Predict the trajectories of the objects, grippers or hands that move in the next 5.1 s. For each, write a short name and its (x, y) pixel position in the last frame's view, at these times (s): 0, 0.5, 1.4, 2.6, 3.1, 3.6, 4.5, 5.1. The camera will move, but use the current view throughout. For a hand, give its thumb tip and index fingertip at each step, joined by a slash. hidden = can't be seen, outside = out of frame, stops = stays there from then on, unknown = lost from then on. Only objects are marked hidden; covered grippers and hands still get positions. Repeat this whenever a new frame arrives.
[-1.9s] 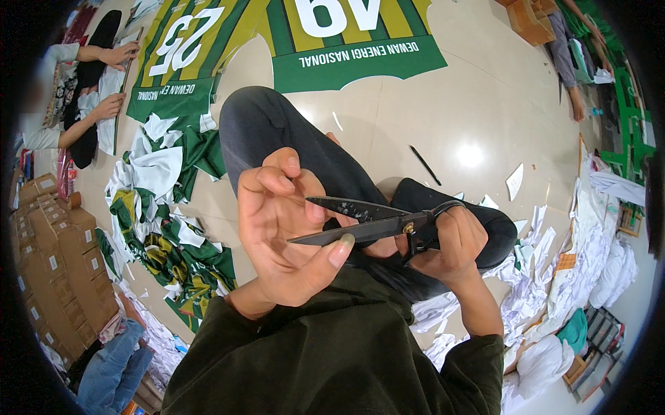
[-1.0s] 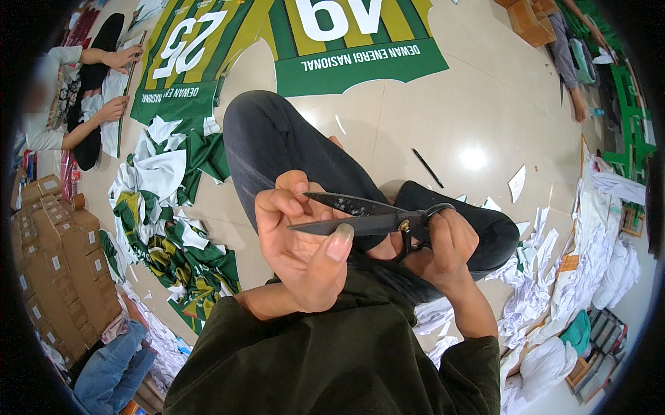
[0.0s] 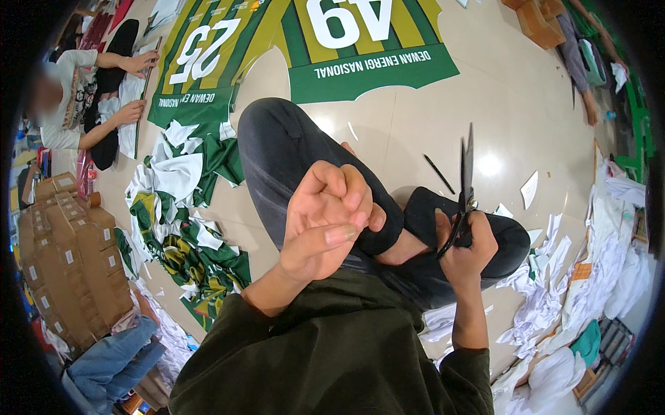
black tailor's scissors: (465, 192) (421, 226) (410, 234) (409, 235) (405, 234) (404, 232) (398, 228) (359, 197)
left hand: (342, 239)/(336, 184) (391, 269)/(361, 211) (387, 257)/(348, 226) (389, 266)/(360, 237) (386, 259)/(362, 231) (385, 257)/(359, 230) (376, 249)/(359, 223) (359, 163)/(365, 183)
right hand: (440, 213)/(459, 223) (405, 243)/(443, 232) (405, 239)/(440, 235) (406, 238)/(436, 237) (407, 238)/(437, 237) (407, 239)/(436, 235) (404, 239)/(434, 234) (398, 247)/(403, 222)

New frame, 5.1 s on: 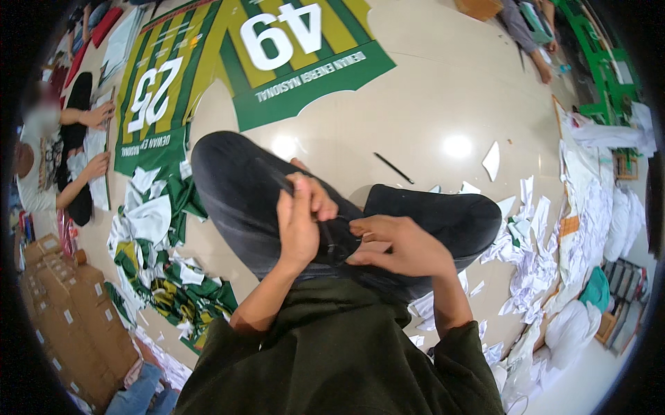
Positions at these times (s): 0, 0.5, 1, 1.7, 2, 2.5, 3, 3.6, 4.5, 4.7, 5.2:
black tailor's scissors: (309, 209) (309, 221) (313, 223) (324, 214) (349, 204) (339, 195) (311, 191) (352, 206) (372, 214) (369, 213) (345, 195)
left hand: (301, 177)/(312, 194) (298, 182)/(302, 199) (304, 180)/(306, 197) (347, 194)/(347, 197) (385, 203)/(381, 186) (379, 192)/(370, 189) (336, 170)/(338, 186) (384, 214)/(373, 202) (403, 233)/(406, 224) (400, 233)/(403, 224) (364, 177)/(371, 183)
right hand: (359, 248)/(361, 223) (473, 155)/(457, 161) (506, 197)/(489, 212) (429, 167)/(422, 174) (374, 194)/(372, 193) (381, 183)/(386, 184) (400, 216)/(398, 217) (377, 215)/(380, 217) (394, 231)/(382, 222) (389, 229)/(378, 221) (371, 208)/(365, 201)

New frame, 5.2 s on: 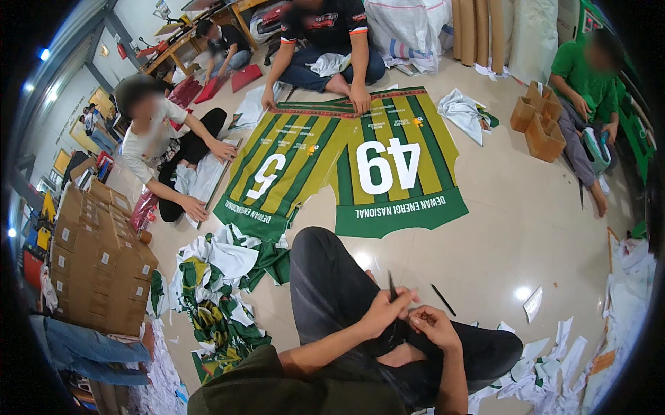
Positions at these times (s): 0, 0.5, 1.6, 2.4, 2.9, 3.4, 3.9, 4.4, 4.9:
black tailor's scissors: (395, 306) (383, 299) (414, 333) (399, 382) (406, 385) (404, 386) (403, 384) (398, 372) (400, 322)
left hand: (413, 296)/(417, 303) (388, 276)/(396, 285) (407, 297)/(410, 297) (363, 343)/(372, 341) (343, 342)/(358, 346) (342, 347)/(357, 351) (346, 349)/(361, 352) (343, 341)/(355, 346) (325, 252)/(334, 257)
right hand: (412, 323)/(410, 317) (392, 333)/(393, 321) (406, 365)/(417, 359) (406, 414)/(412, 398) outside/(421, 393) (412, 414)/(423, 390) (414, 414)/(425, 389) (405, 405)/(425, 382) (400, 346)/(410, 342)

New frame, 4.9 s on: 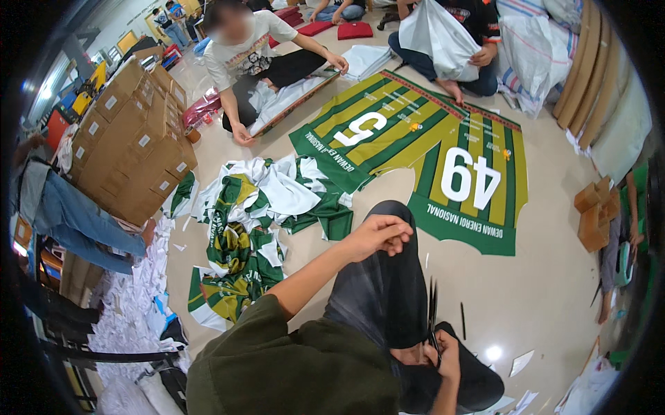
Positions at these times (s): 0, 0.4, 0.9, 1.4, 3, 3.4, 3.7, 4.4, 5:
black tailor's scissors: (431, 324) (416, 325) (426, 328) (425, 329) (427, 327) (435, 328) (432, 328) (423, 343) (417, 343)
left hand: (405, 231)/(409, 239) (416, 268)/(426, 265) (434, 276)/(440, 279) (431, 282)/(438, 278) (444, 280)/(447, 273) (455, 283)/(461, 271) (446, 289)/(454, 273) (435, 299)/(447, 279) (428, 298)/(442, 281)
right hand: (422, 346)/(429, 346) (416, 348)/(409, 347) (429, 351)/(414, 351) (429, 351)/(415, 351) (424, 349)/(418, 348) (425, 359)/(419, 356) (420, 361)/(415, 358) (417, 379)/(409, 370) (419, 388)/(406, 372)

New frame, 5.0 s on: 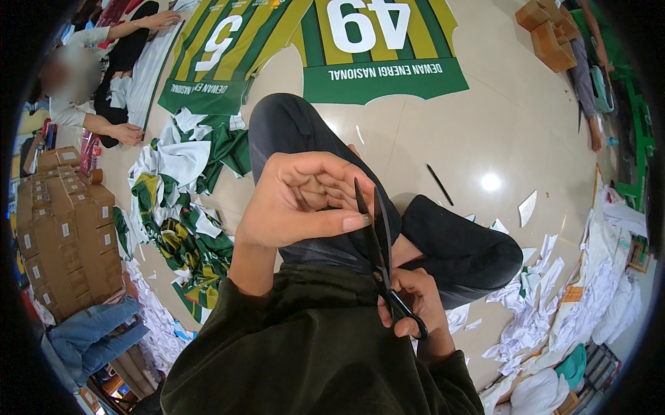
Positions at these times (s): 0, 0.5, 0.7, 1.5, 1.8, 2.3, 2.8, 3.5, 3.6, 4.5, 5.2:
black tailor's scissors: (383, 268) (385, 272) (388, 266) (387, 265) (384, 267) (383, 267) (392, 263) (408, 267) (412, 270) (404, 267) (402, 268)
left hand: (353, 224)/(364, 185) (351, 223)/(362, 182) (358, 222)/(369, 178) (357, 229)/(368, 187) (356, 227)/(365, 188) (362, 234)/(371, 191) (389, 221)/(386, 167) (420, 223)/(422, 186) (420, 218)/(423, 184) (405, 227)/(406, 200) (400, 235)/(403, 201)
right hand: (404, 342)/(391, 303) (386, 340)/(389, 306) (389, 335)/(390, 304) (398, 343)/(392, 303) (390, 341)/(390, 305) (380, 334)/(392, 306) (382, 321)/(399, 300) (388, 305)/(404, 301) (393, 306)/(406, 301) (390, 314)/(410, 302) (391, 319)/(406, 305)

